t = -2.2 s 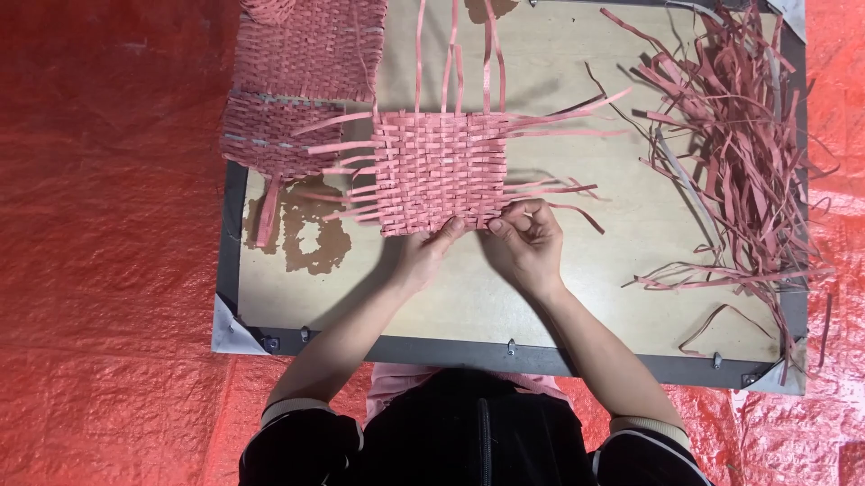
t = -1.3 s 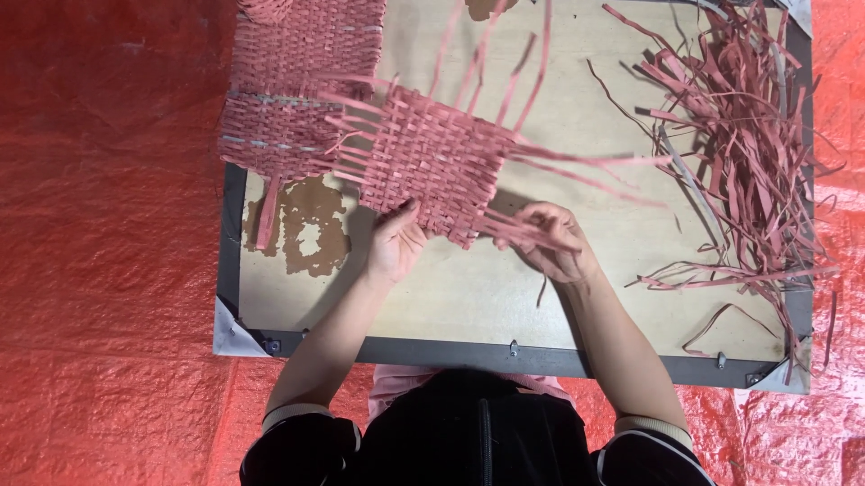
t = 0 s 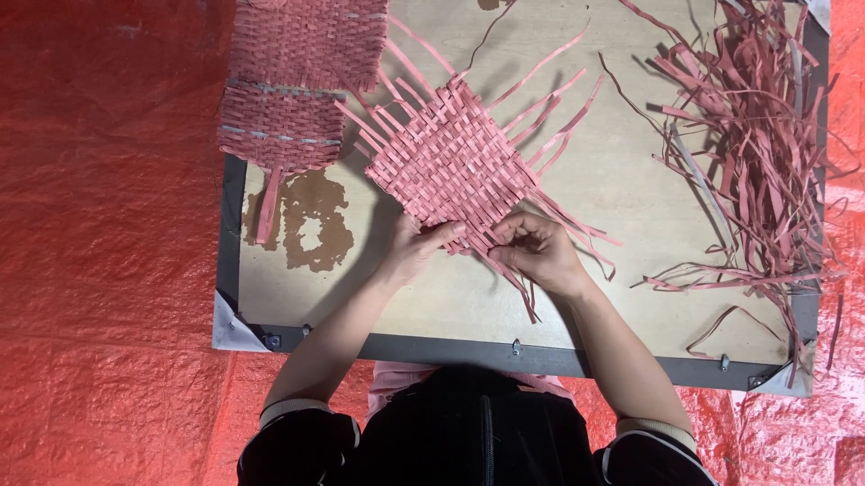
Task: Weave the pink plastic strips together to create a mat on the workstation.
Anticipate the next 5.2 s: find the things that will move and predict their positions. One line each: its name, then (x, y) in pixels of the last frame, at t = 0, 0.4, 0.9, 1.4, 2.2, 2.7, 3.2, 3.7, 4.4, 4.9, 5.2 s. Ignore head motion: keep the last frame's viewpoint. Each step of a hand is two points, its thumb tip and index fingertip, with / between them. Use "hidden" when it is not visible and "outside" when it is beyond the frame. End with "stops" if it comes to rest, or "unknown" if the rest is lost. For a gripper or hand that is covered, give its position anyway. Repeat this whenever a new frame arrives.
pink woven mat with loose strip ends: (453, 166) (448, 163) (448, 162) (457, 167) (456, 167) (465, 172) (468, 177) (473, 188) (462, 185) (467, 196) (457, 195)
left hand: (461, 227)/(456, 214) (459, 214)/(454, 205) (456, 216)/(451, 207) (467, 224)/(465, 215) (473, 231)/(470, 220) (474, 233)/(474, 219) (473, 230)/(472, 213) (486, 244)/(483, 224) (479, 240)/(475, 215) (475, 241)/(469, 213) (468, 239)/(455, 207)
right hand: (487, 259)/(494, 232) (497, 256)/(484, 251) (494, 262)/(494, 263) (493, 261)/(489, 257) (489, 241)/(489, 257) (507, 228)/(502, 232) (491, 235)/(488, 244) (494, 238)/(493, 247) (493, 230)/(497, 243) (490, 235)/(504, 246) (485, 232)/(498, 246)

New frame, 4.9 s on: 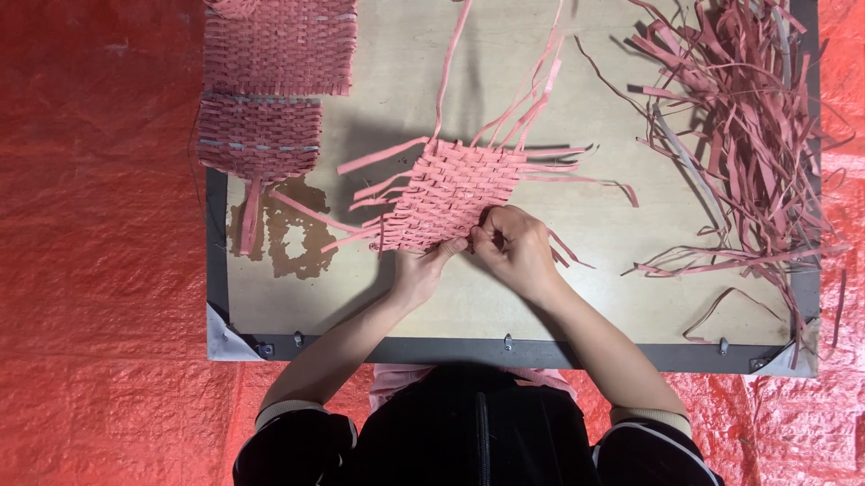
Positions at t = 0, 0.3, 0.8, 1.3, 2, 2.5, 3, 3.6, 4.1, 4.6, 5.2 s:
pink woven mat with loose strip ends: (451, 194) (442, 194) (446, 198) (439, 184) (450, 192) (439, 170) (455, 162) (472, 169) (450, 164) (466, 164) (464, 165)
left hand: (463, 239)/(456, 211) (458, 237)/(442, 206) (460, 235)/(447, 203) (461, 226)/(450, 200) (467, 228)/(459, 204) (466, 220)/(458, 197) (473, 223)/(472, 209) (479, 229)/(476, 222) (465, 213)/(464, 207) (473, 214)/(475, 214) (460, 222)/(452, 199)
right hand: (476, 232)/(491, 243) (470, 230)/(485, 243) (467, 230)/(474, 237) (468, 220)/(466, 226) (471, 218)/(475, 223) (483, 213)/(482, 215) (460, 210)/(452, 202) (449, 209)/(445, 202) (477, 212)/(474, 210) (465, 215)/(455, 206) (485, 204)/(483, 213)

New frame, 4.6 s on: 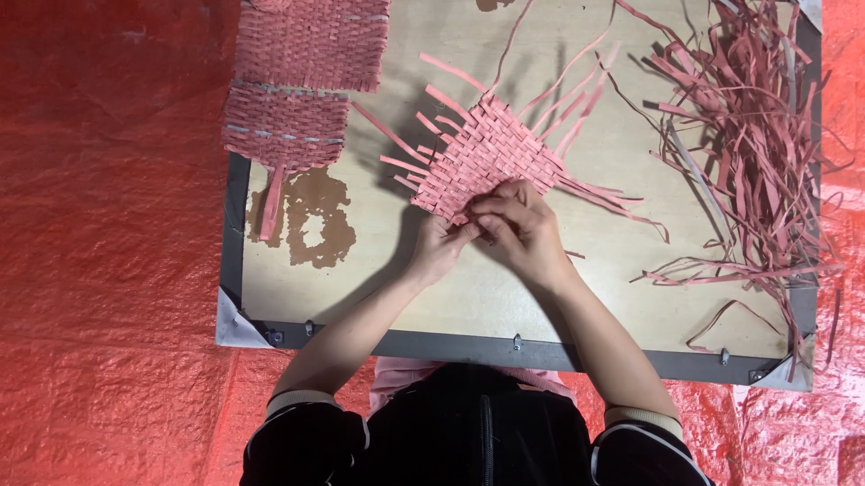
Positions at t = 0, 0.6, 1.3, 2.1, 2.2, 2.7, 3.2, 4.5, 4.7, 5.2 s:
pink woven mat with loose strip ends: (487, 166) (481, 168) (485, 175) (487, 174) (487, 174) (482, 182) (477, 184) (485, 178) (482, 177) (474, 174)
left hand: (489, 216)/(490, 216) (472, 224)/(464, 202) (462, 212)/(467, 203) (474, 215)/(477, 212) (475, 222)/(477, 217) (475, 215)/(473, 238) (473, 220)/(475, 227) (467, 221)/(471, 206) (469, 221)/(472, 206) (461, 218)/(465, 200)
right hand: (483, 215)/(475, 205) (502, 206)/(499, 215) (500, 210)/(504, 223) (499, 213)/(503, 219) (500, 212)/(503, 218) (496, 221)/(501, 228) (493, 225)/(499, 226) (493, 218)/(497, 221) (488, 210)/(494, 217) (477, 215)/(483, 217)

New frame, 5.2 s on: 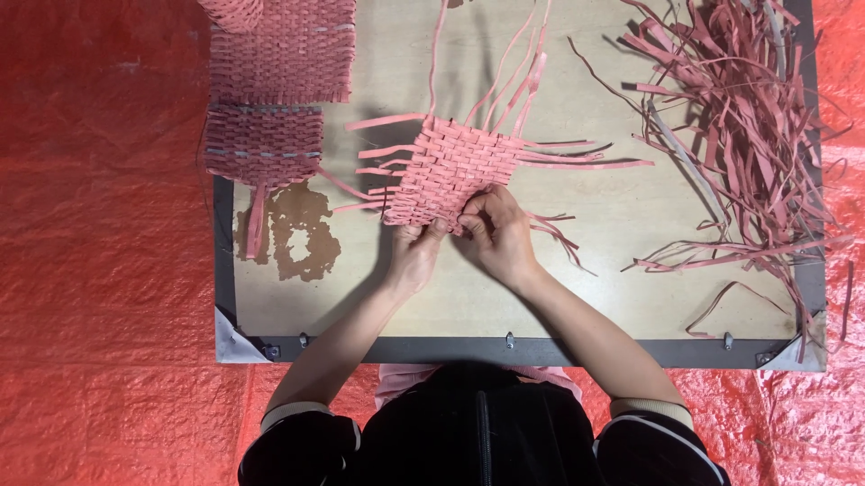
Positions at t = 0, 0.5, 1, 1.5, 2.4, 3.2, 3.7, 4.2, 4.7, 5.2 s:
pink woven mat with loose strip ends: (453, 174) (456, 173) (458, 167) (464, 173) (454, 175) (468, 189) (472, 188) (471, 184) stops
left hand: (446, 218)/(448, 200) (452, 213)/(454, 198) (452, 215)/(456, 201) (459, 206)/(460, 225) (439, 213)/(438, 231) (451, 216)/(447, 227) (450, 223)/(446, 234) (454, 215)/(454, 210) (453, 224)/(452, 219) (458, 226)/(454, 212)
right hand: (458, 215)/(466, 217) (469, 216)/(469, 214) (463, 210)/(454, 193) (455, 206)/(450, 209) (450, 229)/(448, 229) (463, 232)/(464, 235) (473, 221)/(478, 227) (465, 227)/(468, 230) (468, 218)/(471, 225) (464, 214)/(465, 215)

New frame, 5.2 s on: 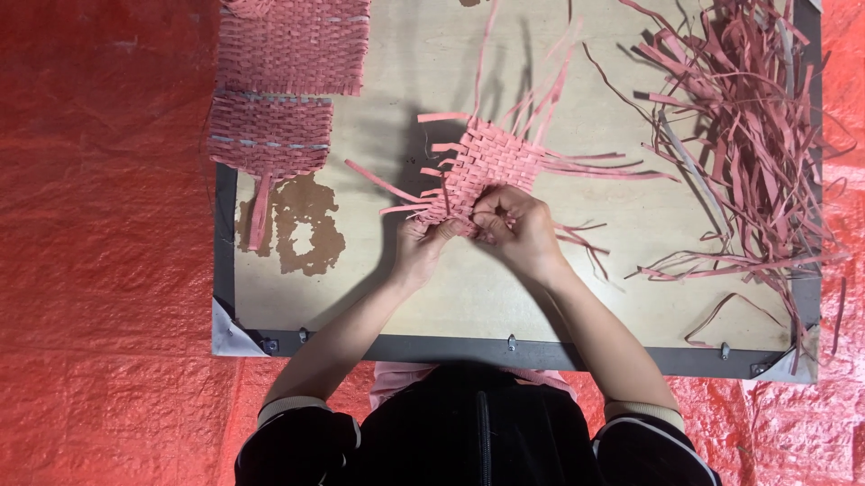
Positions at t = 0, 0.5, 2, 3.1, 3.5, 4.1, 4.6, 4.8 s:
pink woven mat with loose strip ends: (480, 175) (481, 176) (432, 176) (416, 175) (421, 171) (418, 166) (424, 154) (421, 161)
left hand: (466, 224)/(463, 209) (468, 218)/(466, 212) (394, 186)/(384, 179) (407, 195)/(399, 191) (406, 196)/(398, 193) (400, 197)/(395, 191) (401, 192)/(394, 175) (397, 187)/(395, 173)
right hand: (475, 212)/(476, 213) (472, 214)/(484, 214) (503, 212)/(512, 197) (445, 253)/(443, 254) (450, 250)/(450, 246) (450, 255)/(435, 258) (488, 266)/(458, 239) (467, 272)/(452, 240)

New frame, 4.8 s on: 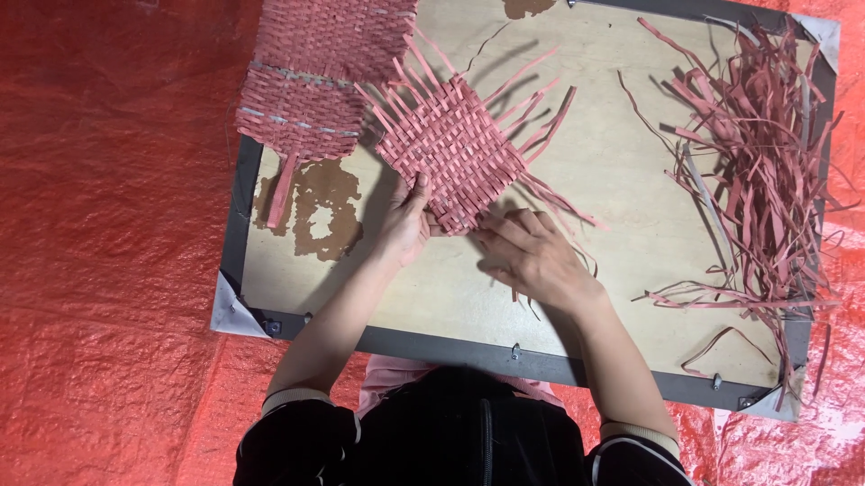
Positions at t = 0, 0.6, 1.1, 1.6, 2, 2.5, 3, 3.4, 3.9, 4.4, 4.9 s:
pink woven mat with loose strip ends: (450, 154) (457, 155) (470, 160) (485, 162) (471, 151) (488, 173) (484, 186) (490, 192) (489, 186) (484, 179) (478, 160)
left hand: (419, 178)/(417, 164) (438, 193)/(430, 173) (449, 211)/(452, 194) (469, 215)/(470, 201) (458, 206)/(459, 194) (473, 219)/(475, 211) (472, 233)/(472, 218) (488, 227)/(470, 198) (480, 224)/(481, 212) (475, 218)/(476, 205) (473, 209)/(476, 193)
right hand: (486, 265)/(477, 232) (479, 250)/(483, 242) (486, 232)/(482, 235) (490, 233)/(486, 233) (484, 241)/(482, 244) (497, 236)/(501, 241) (500, 229)/(502, 236) (502, 228)/(504, 230) (505, 230)/(505, 230) (493, 221)/(498, 222) (494, 218)/(500, 227)

